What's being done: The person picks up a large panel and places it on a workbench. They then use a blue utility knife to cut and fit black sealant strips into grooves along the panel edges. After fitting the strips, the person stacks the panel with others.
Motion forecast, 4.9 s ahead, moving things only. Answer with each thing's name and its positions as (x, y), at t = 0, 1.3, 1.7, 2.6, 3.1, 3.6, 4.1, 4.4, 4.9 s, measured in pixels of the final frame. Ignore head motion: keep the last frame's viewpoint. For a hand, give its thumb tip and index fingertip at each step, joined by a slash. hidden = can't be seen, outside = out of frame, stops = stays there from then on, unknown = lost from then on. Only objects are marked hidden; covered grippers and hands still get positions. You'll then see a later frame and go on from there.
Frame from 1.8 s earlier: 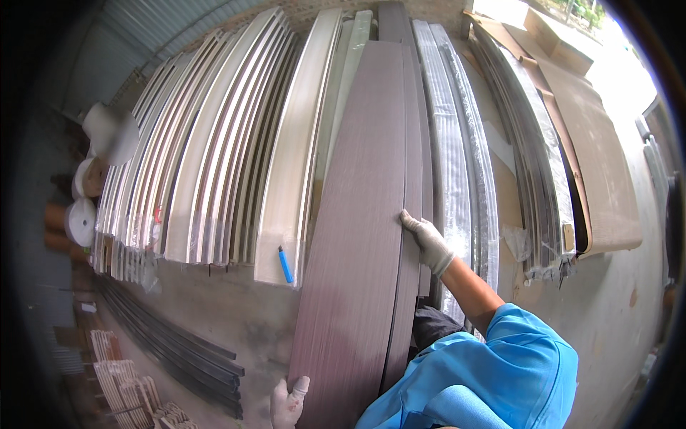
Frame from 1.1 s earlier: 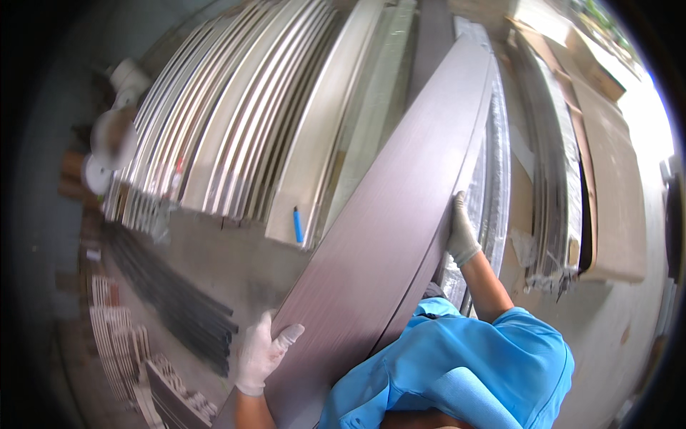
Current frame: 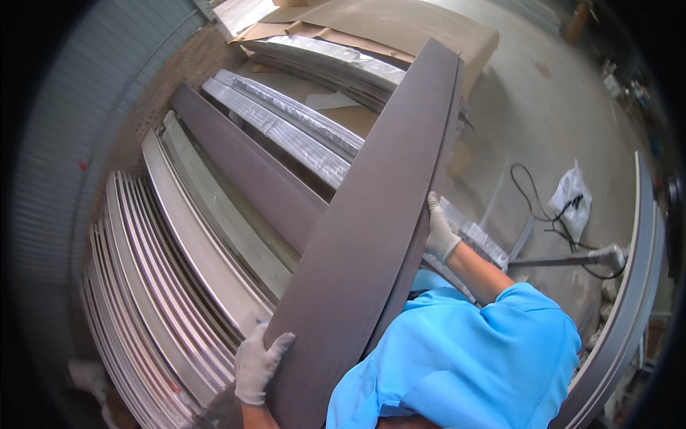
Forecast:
long gray-brown panel: (354, 263) (334, 306) (313, 321) (308, 315) (339, 312) (242, 283) (292, 240) (309, 232) (312, 226)
left hand: (293, 334)/(273, 329) (272, 328)/(252, 311) outside (179, 377)/(182, 369) (146, 315)/(151, 308) (156, 279)/(166, 272) (257, 244)/(266, 245) (282, 239)/(289, 245) (285, 228)/(285, 240)
right hand: (431, 189)/(405, 199) (346, 220)/(369, 215) (320, 237)/(348, 230) (277, 290)/(304, 270) (275, 289)/(305, 278) (339, 275)/(360, 282) (402, 284)/(415, 294) (415, 287)/(427, 299) (408, 277)/(419, 290)

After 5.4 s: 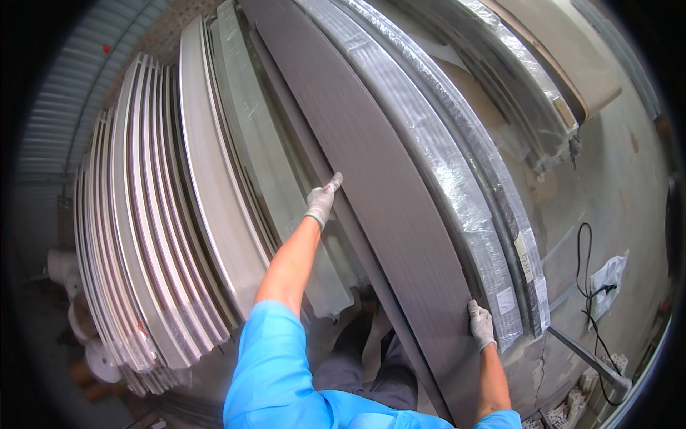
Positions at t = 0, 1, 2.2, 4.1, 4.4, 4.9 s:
long gray-brown panel: (381, 188) (373, 184) (430, 273) (347, 158) (345, 146) (284, 93)
left hand: (339, 173)/(327, 190) (348, 218)/(344, 238) (339, 239)/(334, 242) (299, 152)/(298, 160) (300, 154)/(300, 158) (328, 198)/(325, 189)
right hand: (471, 300)/(469, 315) (467, 302)/(471, 310) (488, 423)/(473, 421) (425, 292)/(432, 300) (422, 273)/(428, 282) (453, 313)/(448, 306)

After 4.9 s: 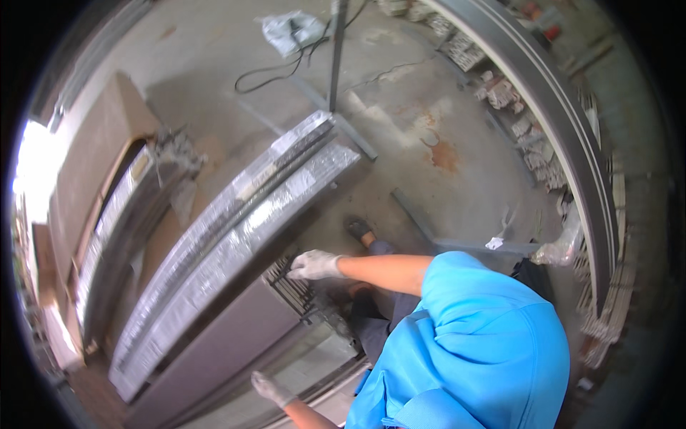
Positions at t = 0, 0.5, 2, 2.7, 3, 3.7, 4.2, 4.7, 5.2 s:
blue utility knife: (363, 383) (363, 383) (363, 383) (363, 383) (363, 383) (364, 371) (520, 367) (599, 308) (617, 335)
black sealant strip: hidden hidden outside (521, 121) (519, 229) (471, 225) (583, 211) (613, 135) (647, 211)
left hand: (254, 372)/(251, 371) (329, 208)/(327, 209) (430, 6)/(439, 17) (516, 133)/(516, 136) (520, 216)/(514, 216) (479, 221)/(476, 218) (587, 211)/(580, 207) (619, 160)/(620, 159) (651, 233)/(653, 230)
right hand: (289, 276)/(296, 270) (449, 160)/(446, 155) (447, 58)/(444, 54) (536, 169)/(531, 168) (517, 251)/(507, 249) (355, 368)/(359, 370) (515, 371)/(513, 362) (598, 306)/(594, 304) (618, 329)/(616, 329)

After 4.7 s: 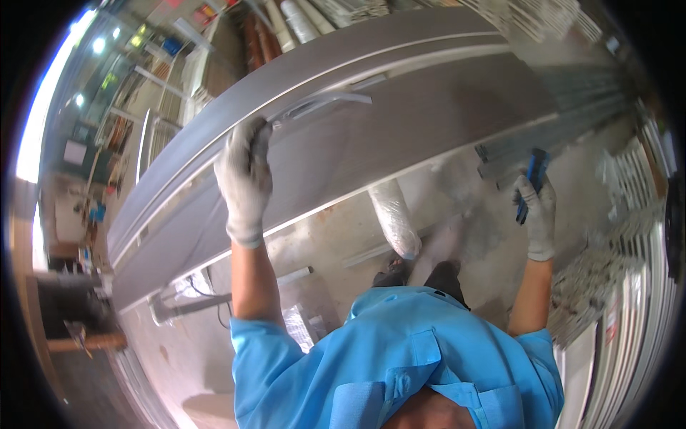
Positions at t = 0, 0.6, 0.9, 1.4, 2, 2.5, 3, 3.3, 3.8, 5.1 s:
blue utility knife: (531, 186) (600, 98) (576, 49) (540, 49) (541, 55) (545, 60) (553, 50) (524, 38) (529, 52) (529, 61)
black sealant strip: (214, 204) (360, 35) (448, 50) (423, 85) (427, 89) (450, 77) (461, 72) (457, 72) (444, 84) hidden
left hand: (262, 135)/(263, 127) outside (519, 33)/(516, 32) (483, 60)/(480, 56) (497, 65)/(491, 61) (512, 70)/(503, 63) (522, 76)/(504, 67) (518, 71)/(505, 62) (524, 78)/(510, 63) (523, 56)/(514, 48)
right hand: (528, 174)/(525, 166) (591, 90)/(588, 90) (561, 49)/(554, 45) (520, 54)/(516, 55) (523, 63)/(520, 62) (526, 70)/(523, 70) (536, 51)/(529, 48) (512, 47)/(502, 40) (520, 70)/(514, 68) (520, 63)/(517, 64)

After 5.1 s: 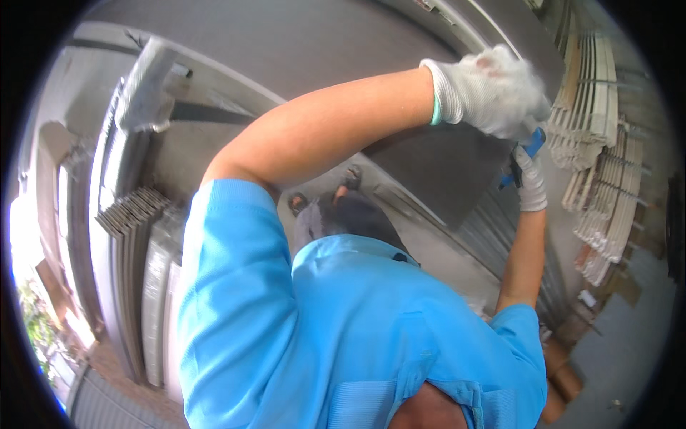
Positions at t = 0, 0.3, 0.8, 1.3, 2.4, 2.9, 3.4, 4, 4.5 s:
blue utility knife: (524, 156) (542, 148) (549, 144) (541, 142) (520, 142) (509, 148) (510, 160) (497, 104) (411, 26)
left hand: (523, 132)/(530, 114) (342, 171)/(345, 153) (405, 248)/(420, 179) (399, 236)/(422, 167) (379, 87)/(384, 62) outside outside outside (362, 5)/outside
right hand: (517, 147)/(515, 146) (531, 144)/(523, 127) (539, 135)/(530, 125) (534, 132)/(527, 128) (502, 135)/(505, 131) (493, 145)/(491, 141) (494, 153)/(494, 152) (497, 109)/(504, 99) (420, 37)/(426, 30)

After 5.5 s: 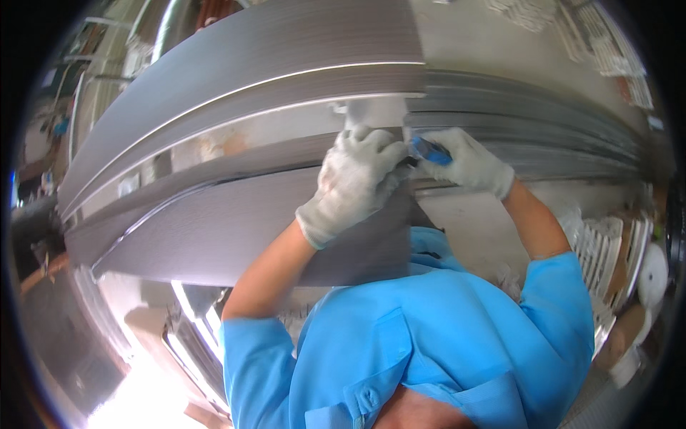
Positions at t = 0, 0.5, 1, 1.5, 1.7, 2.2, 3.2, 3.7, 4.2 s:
blue utility knife: (432, 152) (426, 111) (309, 131) (255, 159) (186, 176) (161, 170) (167, 176) (125, 192) (118, 194)
black sealant strip: (209, 183) (150, 214) (120, 206) (130, 195) (135, 195) (126, 208) (118, 204) stops
left hand: (403, 172)/(407, 151) (157, 216)/(150, 200) (127, 199)/(127, 193) (141, 190)/(140, 192) (142, 190)/(141, 191) (122, 214)/(124, 206) (107, 205)/(108, 202) (107, 205)/(107, 202) (99, 220)/(104, 217)
right hand: (418, 173)/(422, 157) (419, 100)/(414, 85) (305, 143)/(314, 121) (258, 167)/(258, 150) (186, 182)/(186, 169) (162, 179)/(159, 163) (165, 184)/(168, 168) (125, 203)/(127, 188) (118, 202)/(120, 188)

